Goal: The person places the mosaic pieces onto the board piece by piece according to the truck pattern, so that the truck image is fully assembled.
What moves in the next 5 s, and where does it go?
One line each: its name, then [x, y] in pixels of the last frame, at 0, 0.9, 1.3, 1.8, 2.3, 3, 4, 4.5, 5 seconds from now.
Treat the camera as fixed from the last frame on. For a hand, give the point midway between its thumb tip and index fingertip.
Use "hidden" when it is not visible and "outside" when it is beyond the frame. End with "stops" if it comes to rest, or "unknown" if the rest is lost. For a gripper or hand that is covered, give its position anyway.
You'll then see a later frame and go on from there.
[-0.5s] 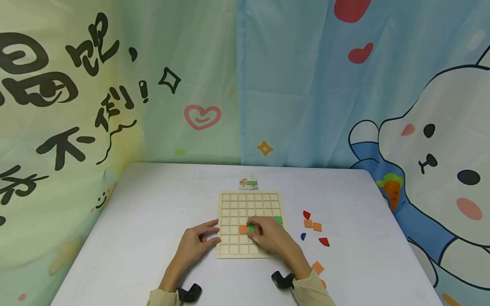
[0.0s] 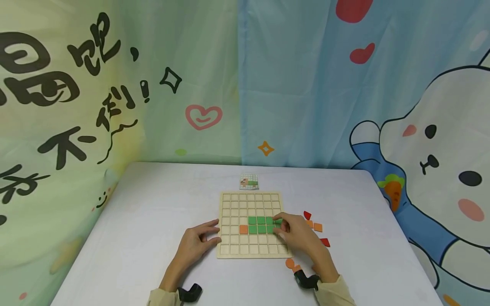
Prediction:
orange square mosaic tile: [310, 224] [310, 224] [310, 224] [309, 224] [309, 224] [295, 222] [262, 225] [250, 228] [239, 229]
right hand: [277, 224] [314, 224] [315, 224] [315, 224] [315, 224] [302, 221] [270, 225] [257, 227] [246, 228]

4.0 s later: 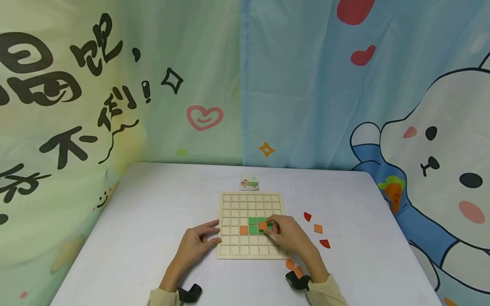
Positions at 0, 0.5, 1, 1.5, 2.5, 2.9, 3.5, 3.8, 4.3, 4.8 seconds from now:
orange square mosaic tile: [263, 226] [250, 228] [239, 229] [235, 230] stops
right hand: [270, 226] [257, 228] [246, 228] [242, 227] [242, 228] [242, 227] [279, 223] [304, 223] [322, 227] [324, 229]

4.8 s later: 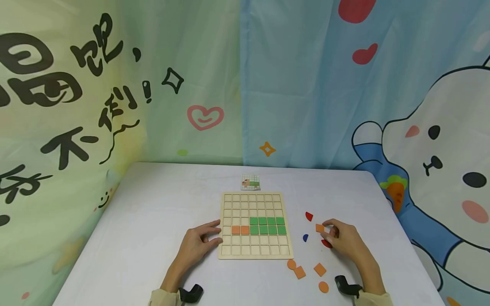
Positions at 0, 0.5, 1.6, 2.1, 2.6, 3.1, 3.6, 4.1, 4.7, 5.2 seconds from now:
orange square mosaic tile: [320, 228] [320, 228] [310, 225] [297, 224] [283, 226] [266, 228] [251, 229] [241, 229] [232, 229] [228, 229]
right hand: [326, 229] [326, 228] [318, 226] [304, 225] [290, 225] [272, 227] [258, 229] [248, 228] [240, 227] [236, 228]

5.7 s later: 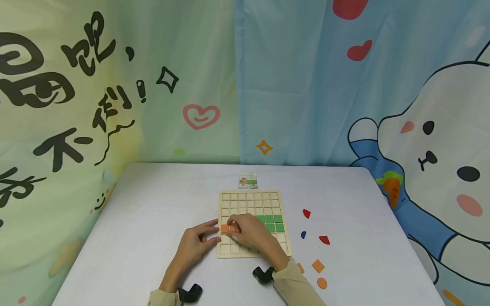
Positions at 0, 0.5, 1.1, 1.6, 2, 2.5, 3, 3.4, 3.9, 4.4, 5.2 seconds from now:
orange square mosaic tile: [301, 269] [301, 269] [301, 269] [301, 269] [301, 269] [301, 269] [301, 269] [299, 270] [299, 269] [296, 263] [281, 245]
right hand: [233, 226] [233, 226] [265, 232] [290, 248] [301, 261] [304, 268] [304, 268] [304, 267] [305, 267] [301, 261] [287, 244]

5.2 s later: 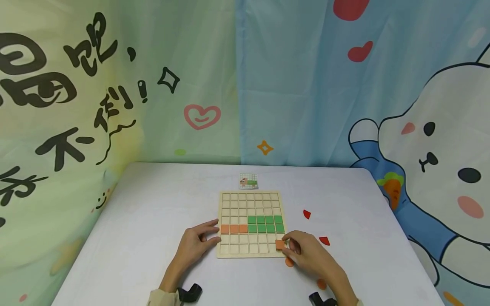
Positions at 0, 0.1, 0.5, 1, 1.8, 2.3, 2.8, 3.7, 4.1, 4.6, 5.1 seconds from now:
orange square mosaic tile: [280, 245] [278, 243] [272, 238] [261, 229] [250, 223] [246, 220] stops
right hand: [286, 244] [285, 243] [279, 236] [269, 228] [258, 222] [254, 219] [251, 219] [250, 218] [254, 219] [275, 229] [294, 236]

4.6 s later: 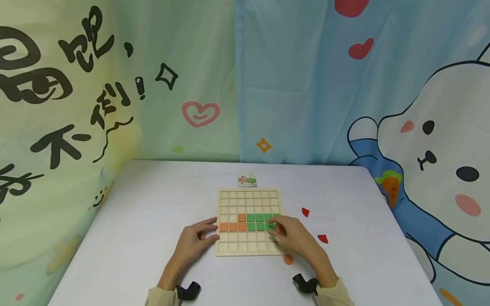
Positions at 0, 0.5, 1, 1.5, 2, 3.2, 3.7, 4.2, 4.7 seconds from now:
orange square mosaic tile: [317, 264] [317, 264] [317, 264] [317, 264] [317, 264] [314, 261] [309, 254] [296, 241] [285, 229]
right hand: [273, 227] [293, 234] [312, 250] [320, 259] [321, 261] [319, 261] [314, 253] [302, 240] [292, 229]

